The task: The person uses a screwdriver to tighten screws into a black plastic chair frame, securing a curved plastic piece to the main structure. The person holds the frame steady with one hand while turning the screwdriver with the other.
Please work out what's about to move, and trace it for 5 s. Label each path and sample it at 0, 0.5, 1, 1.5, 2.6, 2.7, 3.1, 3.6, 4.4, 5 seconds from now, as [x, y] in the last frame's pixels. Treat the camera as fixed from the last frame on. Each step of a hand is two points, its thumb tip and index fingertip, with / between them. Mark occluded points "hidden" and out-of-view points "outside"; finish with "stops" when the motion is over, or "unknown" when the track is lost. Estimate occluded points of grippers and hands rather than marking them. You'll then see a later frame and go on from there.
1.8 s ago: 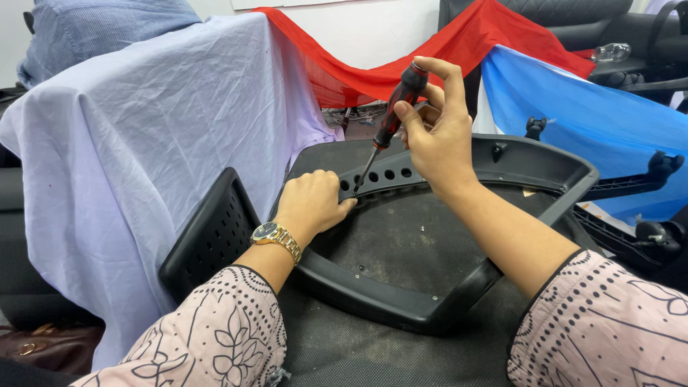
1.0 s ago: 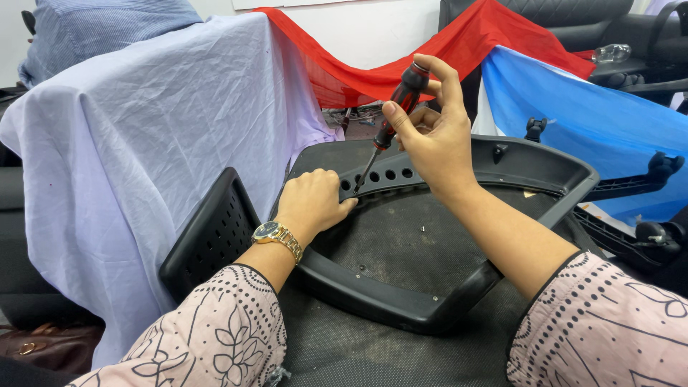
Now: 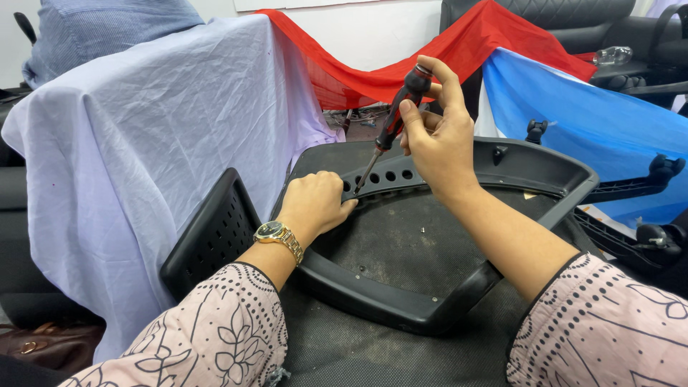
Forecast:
right hand: [403, 104]/[421, 60] [394, 106]/[412, 62] [393, 109]/[413, 62] [398, 108]/[417, 60] [402, 105]/[420, 60] [394, 109]/[417, 64] [389, 115]/[419, 64] [383, 119]/[412, 64] [388, 119]/[411, 57] [382, 124]/[413, 62]

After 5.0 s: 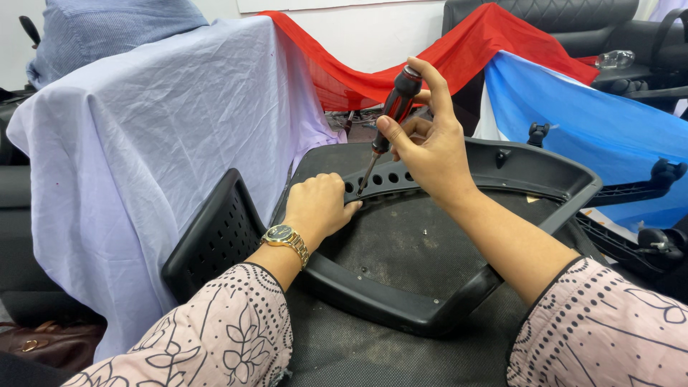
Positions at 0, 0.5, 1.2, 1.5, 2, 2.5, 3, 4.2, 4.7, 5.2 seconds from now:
left hand: [360, 207]/[331, 195] [360, 206]/[331, 195] [359, 205]/[331, 196] [360, 205]/[331, 195] [359, 204]/[331, 192] [359, 203]/[330, 191] [358, 201]/[329, 189] [355, 202]/[328, 191] [356, 201]/[326, 190] [355, 203]/[338, 171]
right hand: [382, 125]/[414, 63] [381, 122]/[409, 65] [385, 118]/[409, 60] [379, 124]/[410, 62] [380, 120]/[413, 55] [384, 118]/[409, 55] [378, 119]/[408, 65] [396, 107]/[410, 54] [388, 106]/[420, 55] [380, 108]/[410, 56]

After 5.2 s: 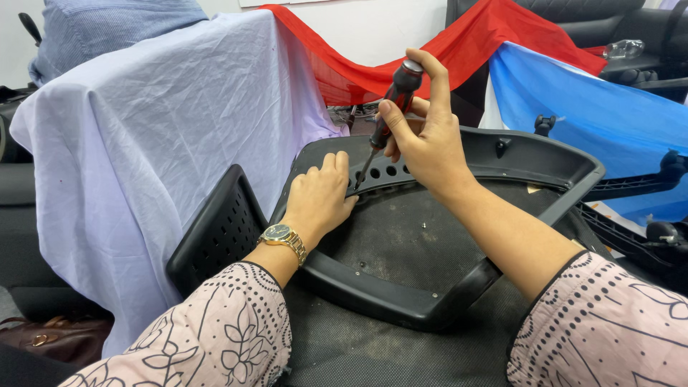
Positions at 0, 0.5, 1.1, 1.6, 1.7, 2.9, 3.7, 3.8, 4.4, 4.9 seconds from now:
left hand: [356, 201]/[338, 170] [353, 203]/[352, 177] [349, 202]/[342, 191] [358, 184]/[341, 177] [346, 161]/[343, 173] [326, 179]/[354, 201] stops
right hand: [380, 106]/[411, 53] [385, 102]/[415, 55] [397, 101]/[420, 53] [401, 98]/[427, 56] [400, 97]/[426, 55] [386, 111]/[412, 55] [383, 113]/[411, 56] [391, 106]/[418, 48] [401, 101]/[430, 47] [400, 103]/[430, 47]

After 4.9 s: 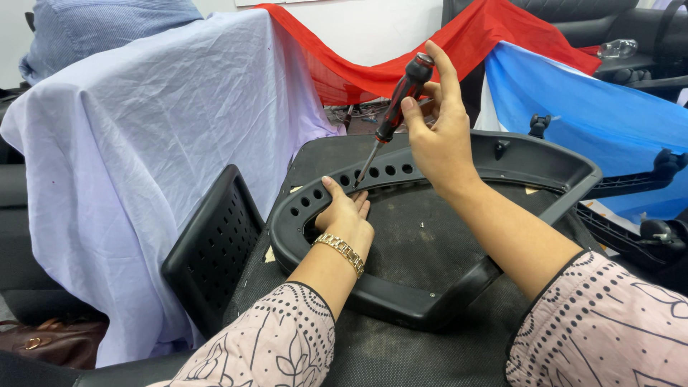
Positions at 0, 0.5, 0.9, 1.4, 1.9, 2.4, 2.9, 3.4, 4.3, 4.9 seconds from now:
red and black screwdriver: [394, 114] [391, 113] [389, 114] [392, 116] [391, 116] [390, 115] [391, 116] [392, 116] [405, 109] [425, 103]
left hand: [325, 176]/[349, 199] [326, 175]/[348, 197] [325, 176]/[349, 199] [325, 177]/[350, 200] [325, 176]/[351, 198] [324, 177]/[354, 198] [325, 178]/[354, 198] [325, 176]/[353, 199] [345, 179]/[354, 190] [357, 190]/[357, 194]
right hand: [399, 102]/[430, 46] [400, 104]/[426, 43] [391, 109]/[421, 45] [391, 111]/[422, 49] [391, 115]/[421, 46] [397, 111]/[422, 46] [396, 108]/[424, 48] [385, 112]/[424, 49] [396, 102]/[439, 43] [408, 104]/[441, 55]

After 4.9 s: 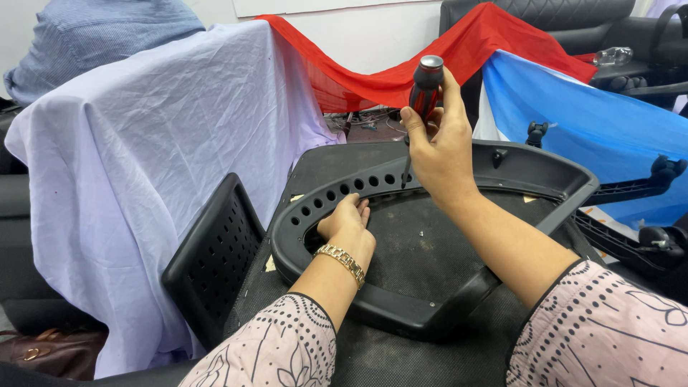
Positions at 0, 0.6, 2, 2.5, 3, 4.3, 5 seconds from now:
red and black screwdriver: [420, 111] [374, 166] [429, 189] [446, 205] [451, 124] [473, 119] [476, 112]
black plastic chair armrest frame with holes: [414, 184] [415, 183] [415, 179] [433, 177] [430, 174] [433, 175] [430, 167]
small metal screw: [357, 194] [360, 194] hidden [419, 234] stops
left hand: [354, 196]/[354, 200] [324, 181]/[352, 195] [340, 179]/[354, 193] [379, 179]/[383, 185] [391, 179]/[389, 182] [407, 179]/[403, 187] [398, 170]/[403, 171]
right hand: [403, 112]/[435, 65] [365, 190]/[368, 178] [432, 214]/[430, 205] [443, 232]/[436, 226] [435, 132]/[446, 106] [469, 103]/[504, 85] [466, 100]/[505, 80]

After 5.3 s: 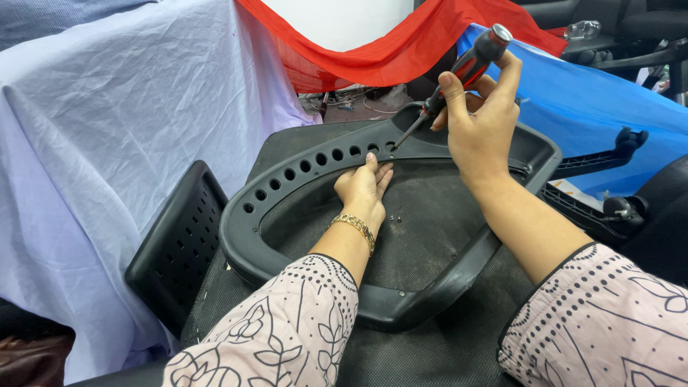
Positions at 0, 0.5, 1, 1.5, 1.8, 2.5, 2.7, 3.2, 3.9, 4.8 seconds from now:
red and black screwdriver: [449, 88] [440, 90] [414, 86] [398, 96] [422, 92] [422, 98] [426, 102] [418, 95] [428, 91] [431, 103]
black plastic chair armrest frame with holes: [402, 151] [402, 151] [392, 150] [394, 161] [394, 155] [394, 157] [395, 158] [396, 156] [396, 156] [395, 167]
left hand: [372, 155]/[377, 158] [371, 157]/[377, 160] [359, 156]/[369, 163] [357, 165]/[369, 172] [356, 161]/[366, 165] [355, 163]/[366, 165] [354, 164]/[364, 168] [354, 162]/[366, 166] [354, 163]/[367, 166] [359, 144]/[329, 143]
right hand: [442, 73]/[478, 58] [425, 83]/[463, 58] [410, 74]/[433, 34] [395, 91]/[424, 33] [408, 79]/[456, 31] [404, 95]/[453, 47] [412, 94]/[459, 47] [404, 98]/[445, 39] [420, 91]/[472, 30] [417, 100]/[470, 46]

